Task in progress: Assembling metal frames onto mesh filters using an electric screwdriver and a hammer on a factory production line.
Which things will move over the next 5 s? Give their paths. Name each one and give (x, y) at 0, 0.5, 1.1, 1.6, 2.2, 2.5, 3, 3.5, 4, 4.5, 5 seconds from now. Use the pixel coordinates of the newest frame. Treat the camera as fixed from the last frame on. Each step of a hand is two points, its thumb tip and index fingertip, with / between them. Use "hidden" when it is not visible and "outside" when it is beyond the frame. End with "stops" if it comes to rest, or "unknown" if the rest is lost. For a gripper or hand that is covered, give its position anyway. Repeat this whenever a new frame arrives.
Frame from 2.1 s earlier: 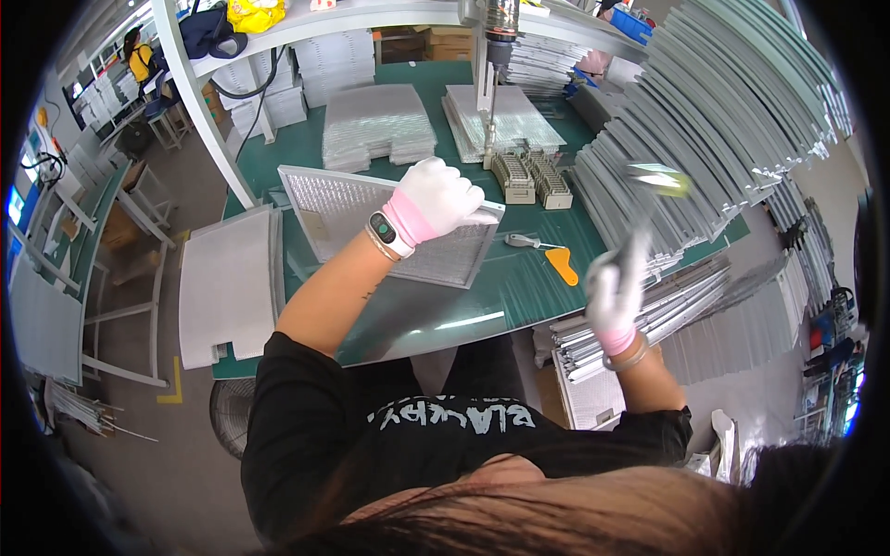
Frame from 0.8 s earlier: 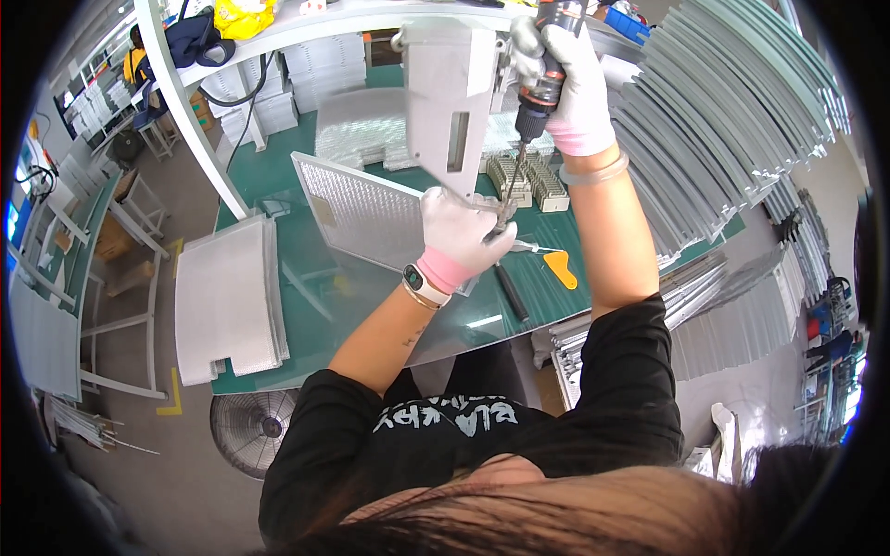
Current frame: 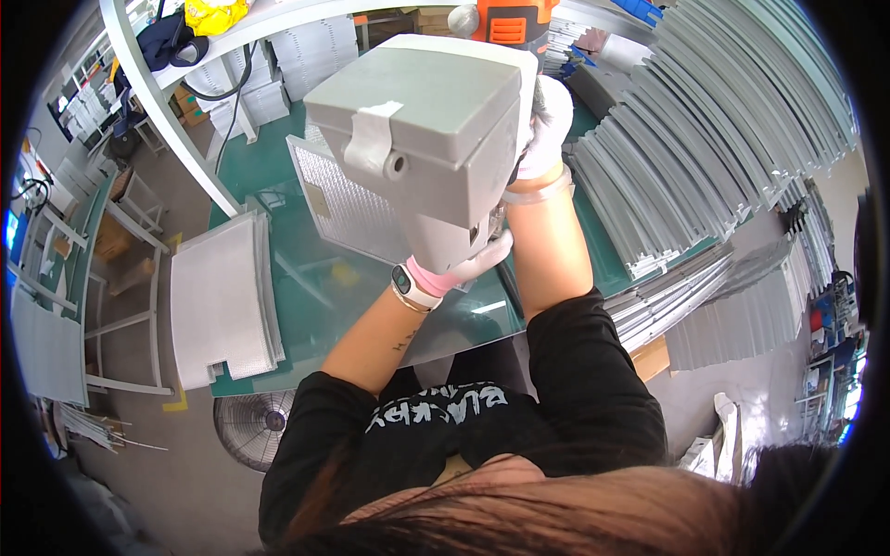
framed metal mesh filter: (369, 213) (372, 233) (404, 360) (446, 376) (446, 376) (453, 376) (455, 378) (441, 374) (541, 372) (632, 418) (592, 387)
orange electric screwdriver with screw feeder: (515, 39) (531, 48) (526, 64) (528, 171) (518, 183) (477, 232) (484, 241) (538, 54) (517, 29) (495, 5) (495, 5)
left hand: (509, 233)/(497, 221) (491, 251)/(478, 234) (390, 347)/(376, 315) (445, 361)/(425, 360) (445, 362)/(427, 360) (450, 363)/(441, 349) (455, 366)/(454, 346) (441, 350)/(425, 344) (518, 388)/(518, 377) (254, 333)/(221, 323) (233, 336)/(200, 339)
right hand: (530, 77)/(462, 34) (562, 28)/(529, 11) (564, 52)/(512, 16) (525, 215)/(493, 119) (507, 234)/(487, 134) (464, 297)/(432, 198) (473, 308)/(428, 235) (533, 79)/(545, 26) (569, 397)/(571, 362) (637, 458)/(644, 460) (598, 412)/(604, 410)

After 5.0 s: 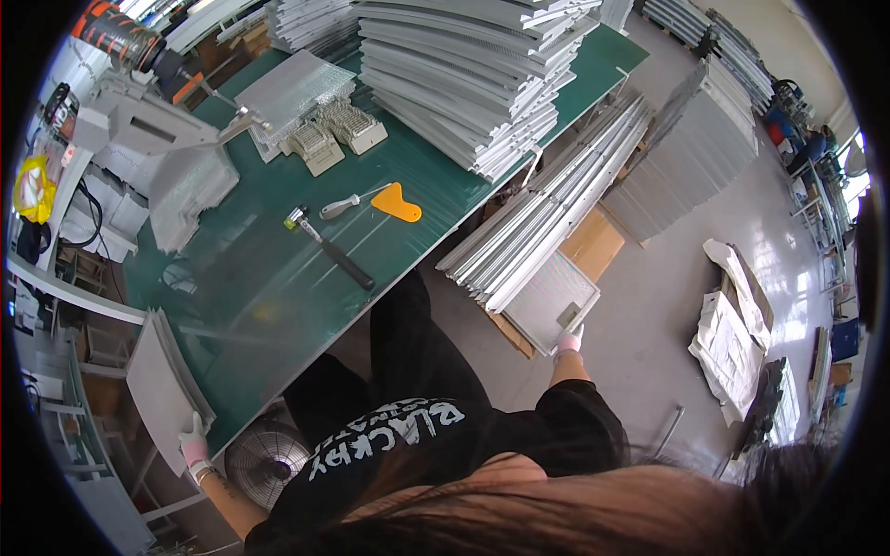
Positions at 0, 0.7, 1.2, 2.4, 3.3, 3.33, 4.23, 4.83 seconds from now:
fine gray notched mesh sheet: (164, 393) (221, 329) (254, 306) (254, 300) hidden hidden hidden hidden
coarse silver notched mesh sheet: hidden (177, 187) (177, 187) (175, 218) (232, 307) (234, 307) (240, 310) (248, 297)
left hand: (198, 418)/(182, 434) (259, 381)/(243, 377) (266, 349)/(235, 331) (270, 350)/(245, 326) (239, 353)/(208, 344) (239, 352)/(208, 344) (245, 354)/(213, 345) (256, 347)/(238, 328)
right hand: (569, 323)/(577, 317) (374, 308)/(359, 288) (222, 208)/(222, 192) (221, 173)/(215, 157) (299, 304)/(288, 278) (301, 305)/(291, 279) (306, 313)/(297, 286) (307, 128)/(322, 108)

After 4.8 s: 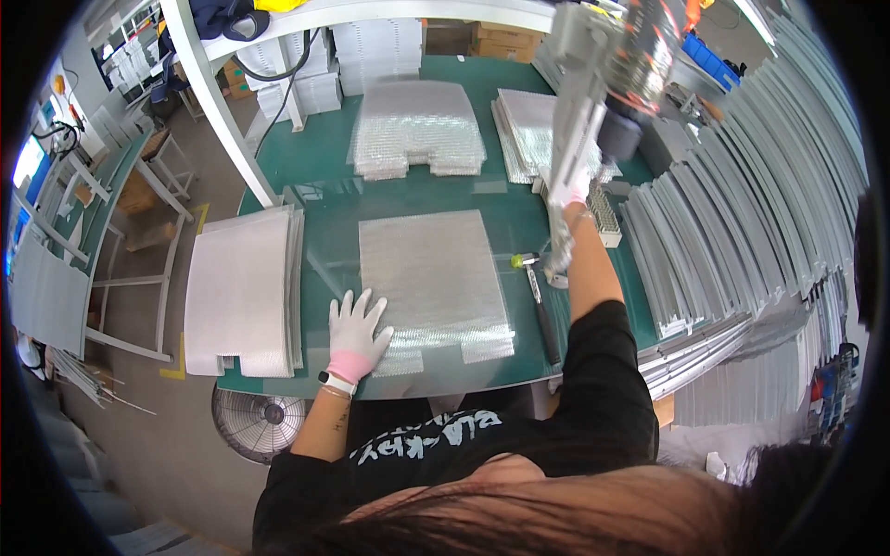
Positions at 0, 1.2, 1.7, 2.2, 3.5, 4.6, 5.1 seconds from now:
shiny silver notched mesh sheet: (540, 132) (562, 142) (540, 130) (537, 138) (550, 146) (437, 175) (428, 272)
right hand: (540, 175)/(557, 167) (534, 173)/(556, 162) (548, 163)/(552, 165) (528, 167)/(556, 153) (537, 184)/(561, 168) (497, 296)/(553, 246) (491, 320)/(519, 263)

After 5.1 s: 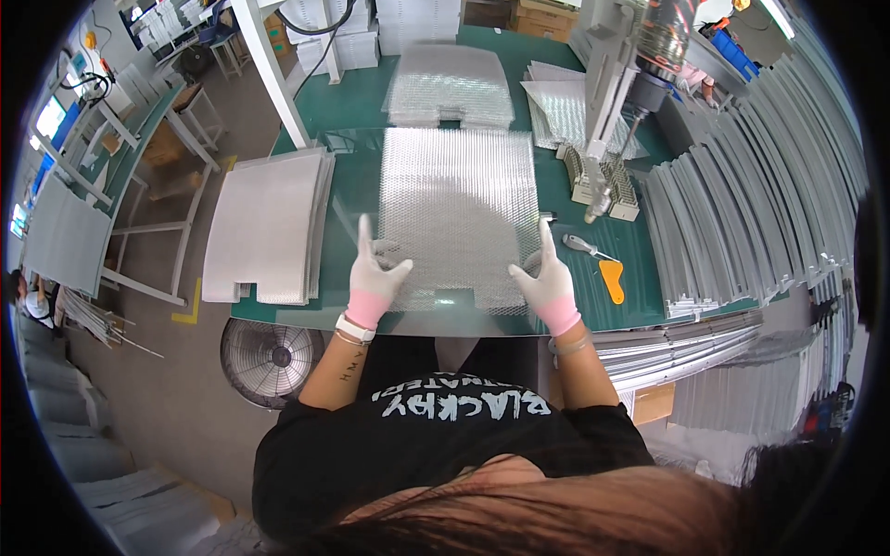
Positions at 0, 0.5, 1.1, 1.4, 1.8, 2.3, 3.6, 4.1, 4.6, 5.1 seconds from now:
shiny silver notched mesh sheet: (459, 213) (451, 234) (450, 234) (454, 262) (455, 262) (455, 262) (453, 269) (449, 264) (449, 264) (463, 267)
beige plastic latch: hidden hidden hidden hidden hidden (447, 392) (455, 349) (448, 353) (449, 344) (484, 352)
left hand: (410, 259)/(374, 219) (421, 274)/(393, 233) (416, 277)/(413, 234) (423, 315)/(421, 275) (418, 330)/(429, 337) (405, 342)/(417, 346) (429, 341)/(438, 342) (441, 347)/(450, 351) (435, 345)/(447, 342) (480, 325)/(501, 291)
right hand: (513, 271)/(547, 219) (501, 268)/(524, 234) (565, 202)/(575, 193) (582, 208)/(586, 196) (597, 211)/(597, 199) (448, 397)/(453, 390) (464, 350)/(457, 349) (482, 337)/(472, 348) (474, 339)/(467, 344) (506, 345)/(488, 345)

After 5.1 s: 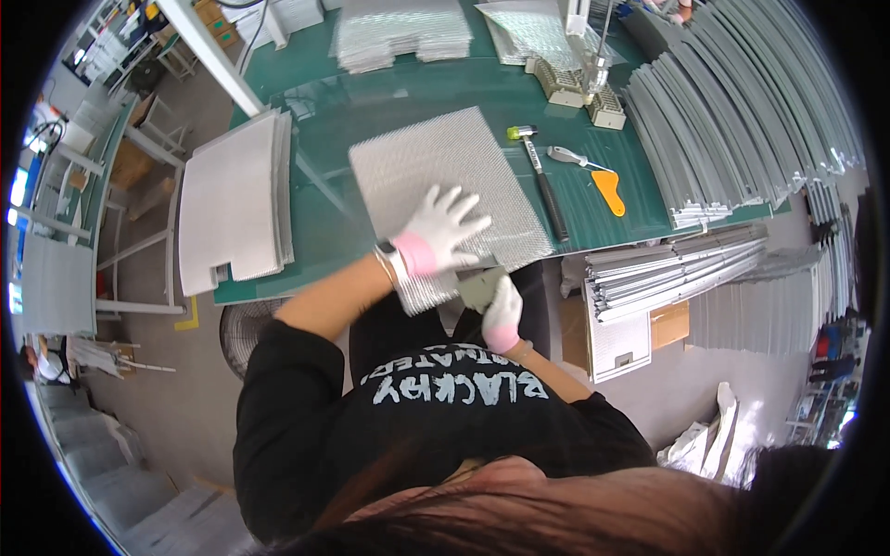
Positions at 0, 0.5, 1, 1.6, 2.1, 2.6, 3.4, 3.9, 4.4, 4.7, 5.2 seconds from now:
shiny silver notched mesh sheet: (442, 199) (440, 224) (441, 229) (440, 227) (442, 226) (469, 201) (428, 163) (428, 163) (428, 163) (427, 186) (432, 187)
beige plastic latch: (480, 288) (501, 298) (499, 295) (495, 296) (492, 290) (488, 277) (430, 224) (430, 224) (430, 224) (411, 255) (427, 256)
bendable aluminum frame strip: hidden hidden hidden hidden hidden (668, 264) (596, 284) (538, 332) (528, 349) (524, 351) (521, 350)
left hand: (472, 258)/(489, 218) (487, 276)/(497, 242) (484, 282)/(492, 247) (484, 280)/(490, 250) (481, 279)/(489, 253) (470, 272)/(476, 228) (532, 276)/(547, 275) (251, 252)/(295, 254) (398, 312)/(358, 282) (469, 262)/(488, 261) (426, 270)/(440, 238)
right hand: (503, 277)/(484, 280) (506, 279)/(497, 287) (499, 276)/(494, 273) (496, 276)/(487, 281) (489, 271)/(482, 273) (593, 279)/(595, 271) (456, 334)/(453, 325) (736, 291)/(728, 279) (505, 175)/(500, 178) (503, 251)/(496, 237) (488, 268)/(511, 233)

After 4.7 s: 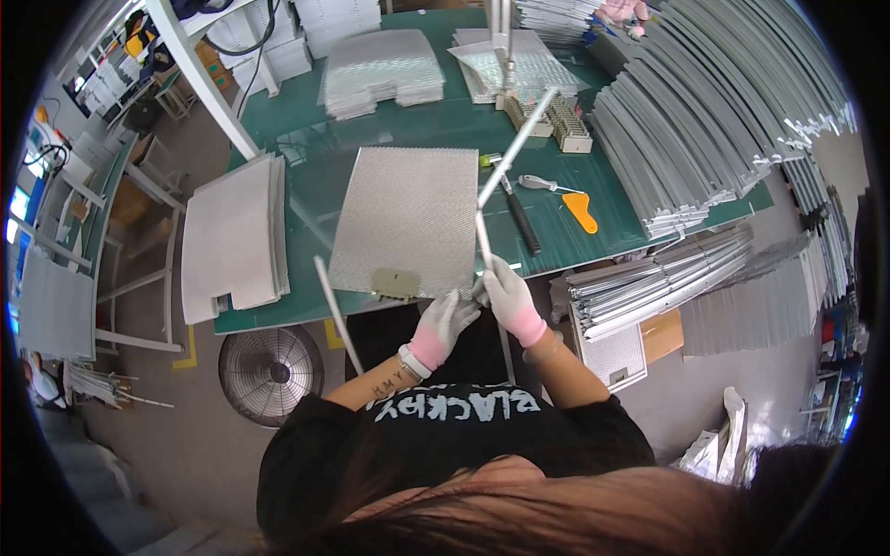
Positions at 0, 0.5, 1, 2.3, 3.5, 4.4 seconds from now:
shiny silver notched mesh sheet: (409, 221) (413, 222) (398, 230) (390, 188) (337, 174) (370, 45)
beige plastic latch: (396, 284) (411, 285) (394, 293) (395, 236) (381, 297) (385, 175)
bendable aluminum frame strip: (509, 368) (508, 370) (503, 376) (504, 356) (506, 355) (441, 268)
left hand: (451, 289)/(470, 288) (412, 299)/(424, 268) (448, 326)/(459, 323) (450, 240)/(469, 236) (275, 337)/(287, 323) (299, 195)/(298, 189)
right hand: (482, 276)/(475, 264) (470, 294)/(490, 260) (461, 301)/(473, 270) (452, 211)/(460, 219) (475, 258)/(473, 251) (473, 159)/(475, 158)

